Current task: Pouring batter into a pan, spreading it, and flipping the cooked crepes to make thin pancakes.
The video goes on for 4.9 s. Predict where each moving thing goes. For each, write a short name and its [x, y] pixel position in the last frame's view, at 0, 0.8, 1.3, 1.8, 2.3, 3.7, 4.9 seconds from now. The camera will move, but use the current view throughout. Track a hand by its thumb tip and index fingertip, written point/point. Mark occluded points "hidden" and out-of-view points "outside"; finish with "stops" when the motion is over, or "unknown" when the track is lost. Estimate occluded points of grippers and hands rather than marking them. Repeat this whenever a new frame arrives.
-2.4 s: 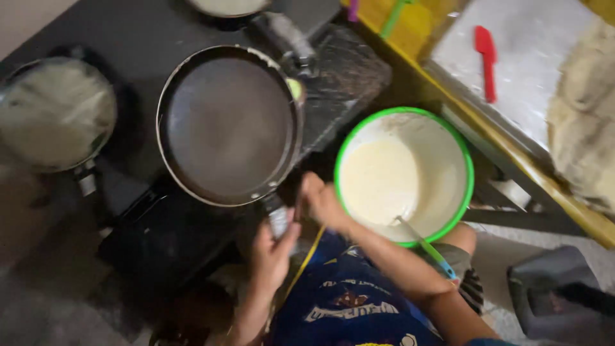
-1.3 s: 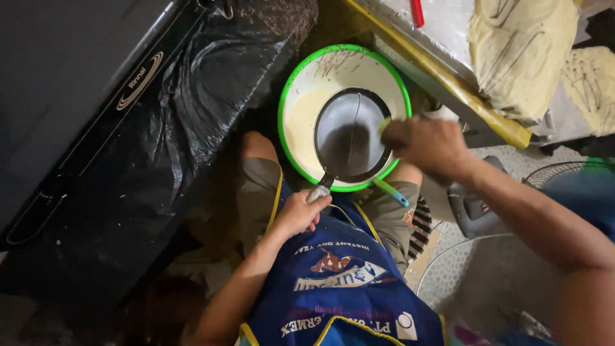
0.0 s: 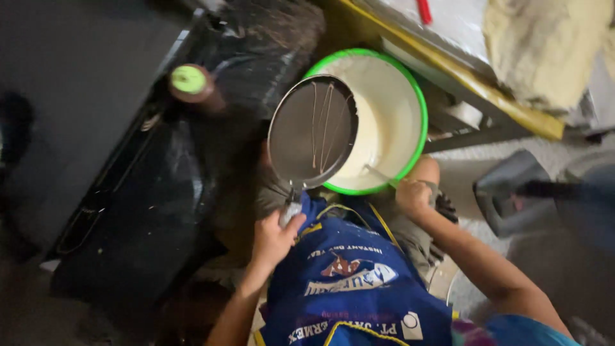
dark frying pan with wrapped handle: [313, 132] [368, 121] [349, 104] [375, 94] [412, 135] [395, 135] [299, 70]
ladle with green handle: [382, 177] [408, 145] [404, 106] [404, 133] [412, 129] [386, 175] [390, 185]
left hand: [302, 216]/[290, 228] [315, 167]/[308, 181] [306, 154]/[308, 173] [346, 163]/[349, 177] [352, 181]/[340, 194] [318, 181]/[305, 178] [324, 159]/[317, 171]
right hand: [403, 178]/[404, 173] [453, 182]/[456, 163] [443, 154]/[449, 131] [455, 184]/[454, 163] [445, 180]/[450, 162] [412, 198]/[405, 189] outside

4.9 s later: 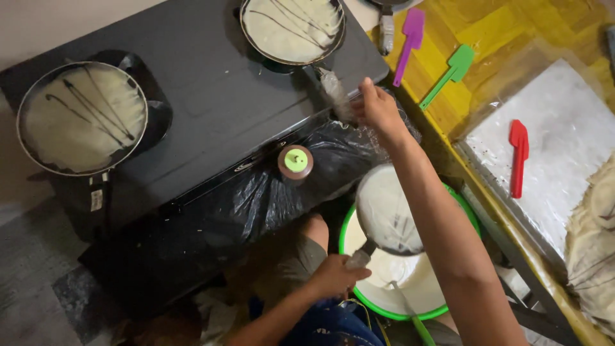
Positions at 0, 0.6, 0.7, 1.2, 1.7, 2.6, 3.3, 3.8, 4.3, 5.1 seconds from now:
dark frying pan with wrapped handle: [394, 210] [365, 104] [339, 54] [277, 27] [289, 37] stops
dark frying pan with wrapped handle: [292, 24] outside [397, 1] [535, 198] outside outside [400, 116] outside [609, 130] [588, 96]
chocolate-striped crepe: [292, 24] outside [398, 1] [546, 199] hidden hidden outside outside outside [608, 224]
left hand: [369, 272]/[356, 279] [364, 173]/[362, 192] [352, 125]/[355, 144] [305, 83]/[319, 95] [356, 235]/[376, 258] [390, 290]/[385, 271] [411, 249]/[410, 249] [590, 188]/[581, 174] [602, 182]/[594, 162] [566, 191]/[546, 189]
right hand: [366, 79]/[356, 91] [378, 63]/[360, 69] [427, 88]/[403, 87] [544, 297]/[527, 286] outside outside [424, 250]/[401, 244] outside outside [555, 244]/[565, 234]

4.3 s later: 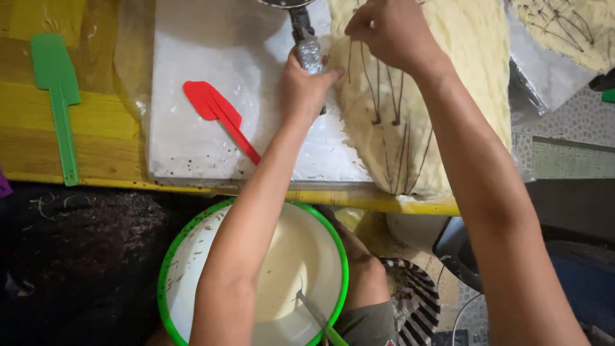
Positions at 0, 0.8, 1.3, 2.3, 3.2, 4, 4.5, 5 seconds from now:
dark frying pan with wrapped handle: [288, 4] [75, 108] outside outside outside outside outside outside
chocolate squeeze bottle with green cap: outside outside outside outside [114, 300] outside stops
red spatula: [221, 117] [221, 117] [221, 117] [221, 117] [221, 117] outside outside outside
chocolate-striped crepe: [380, 67] [394, 92] [394, 92] [394, 92] [394, 92] hidden hidden hidden
left hand: [341, 70]/[319, 49] [237, 230]/[227, 234] outside outside outside outside outside outside
right hand: [354, 34]/[348, 33] [331, 230]/[327, 215] outside outside [130, 292]/[118, 282] outside outside outside

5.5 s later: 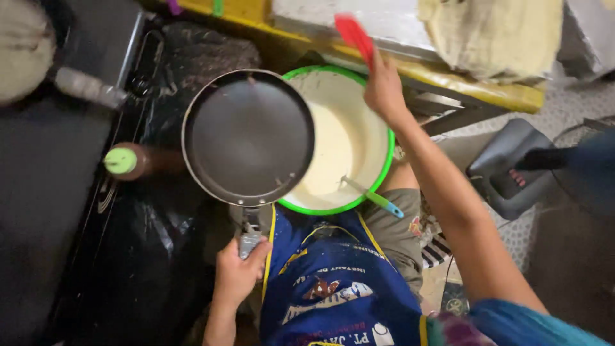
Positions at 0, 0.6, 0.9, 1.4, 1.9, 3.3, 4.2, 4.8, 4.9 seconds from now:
dark frying pan with wrapped handle: [248, 137] [264, 179] [279, 175] [287, 159] [272, 154] [337, 171] [298, 186] [282, 189] [281, 188]
ladle with green handle: [373, 196] [357, 175] [374, 170] [338, 160] [323, 135] [383, 137] [359, 191] hidden hidden
red spatula: [357, 40] hidden hidden hidden outside stops
left hand: [270, 246]/[267, 244] [269, 233]/[265, 248] [266, 222]/[252, 233] [277, 195]/[279, 208] [274, 203]/[287, 217] [320, 226]/[316, 234] [271, 222]/[260, 225] [304, 236]/[301, 233] [319, 245]/[322, 254]
right hand: [379, 81]/[373, 48] [388, 187]/[387, 179] [414, 187]/[421, 177] [402, 193]/[395, 170] [395, 180]/[383, 156] [436, 203]/[436, 178] [387, 208]/[379, 197] [154, 282]/[160, 271] [53, 325]/[81, 317]

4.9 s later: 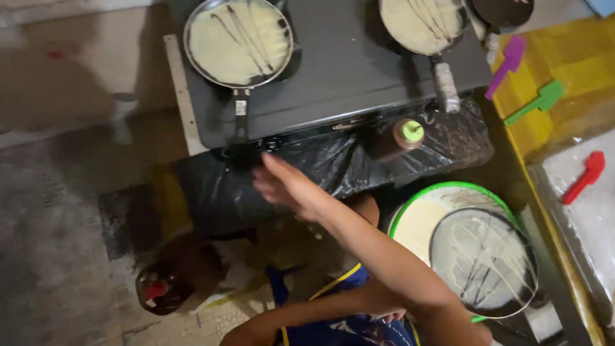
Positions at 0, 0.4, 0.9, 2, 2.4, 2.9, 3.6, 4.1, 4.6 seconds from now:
dark frying pan with wrapped handle: [482, 262] [373, 143] [243, 50] hidden hidden [254, 55] stops
green frying pan with black handle: [238, 41] [238, 17] [493, 116] outside [491, 122] [275, 142] [458, 283] [460, 260] [328, 135]
chocolate squeeze bottle with green cap: [400, 137] [400, 137] [400, 137] [400, 137] [400, 137] [400, 137] [499, 320] [528, 330] [404, 145]
chocolate-striped crepe: [238, 41] [239, 17] [485, 113] outside outside stops
left hand: [402, 311]/[394, 317] [330, 229]/[327, 236] [243, 112]/[248, 129] [387, 257]/[374, 242] [502, 283]/[498, 265] [264, 244]/[274, 258] [394, 301]/[377, 306] [395, 292]/[382, 304] [311, 253]/[308, 269]
right hand: [276, 158]/[258, 165] [249, 82]/[242, 85] [507, 234]/[496, 236] outside [425, 265]/[434, 243] [371, 169]/[424, 139] [479, 326]/[494, 326] [500, 312]/[538, 312] [387, 157]/[411, 135]

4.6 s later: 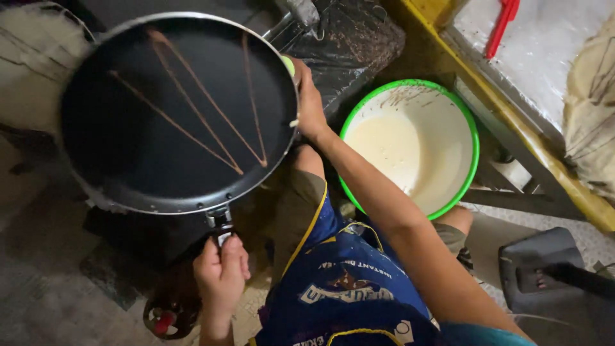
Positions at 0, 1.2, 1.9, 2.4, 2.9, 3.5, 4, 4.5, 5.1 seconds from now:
green frying pan with black handle: [178, 113] [386, 153] [387, 145] [381, 127] [394, 123] [413, 175] [430, 171] [429, 169] [423, 164]
chocolate squeeze bottle with green cap: [292, 72] [277, 83] stops
ladle with green handle: hidden [422, 216] [457, 207] [464, 169] [463, 179] [457, 179] [481, 179] [463, 180] [426, 210]
left hand: [232, 240]/[239, 254] [339, 207]/[322, 216] [342, 174]/[328, 185] [345, 163]/[339, 177] [363, 192]/[361, 206] [370, 203]/[357, 214] [374, 213]/[366, 225] [375, 211]/[368, 225] [353, 189]/[337, 190]
right hand: [276, 96]/[288, 59] [427, 233]/[435, 219] [495, 251]/[499, 232] [494, 223]/[496, 201] [500, 241]/[500, 222] [468, 240]/[484, 222] [493, 247]/[504, 227] [476, 244]/[487, 222] [440, 242]/[436, 232]

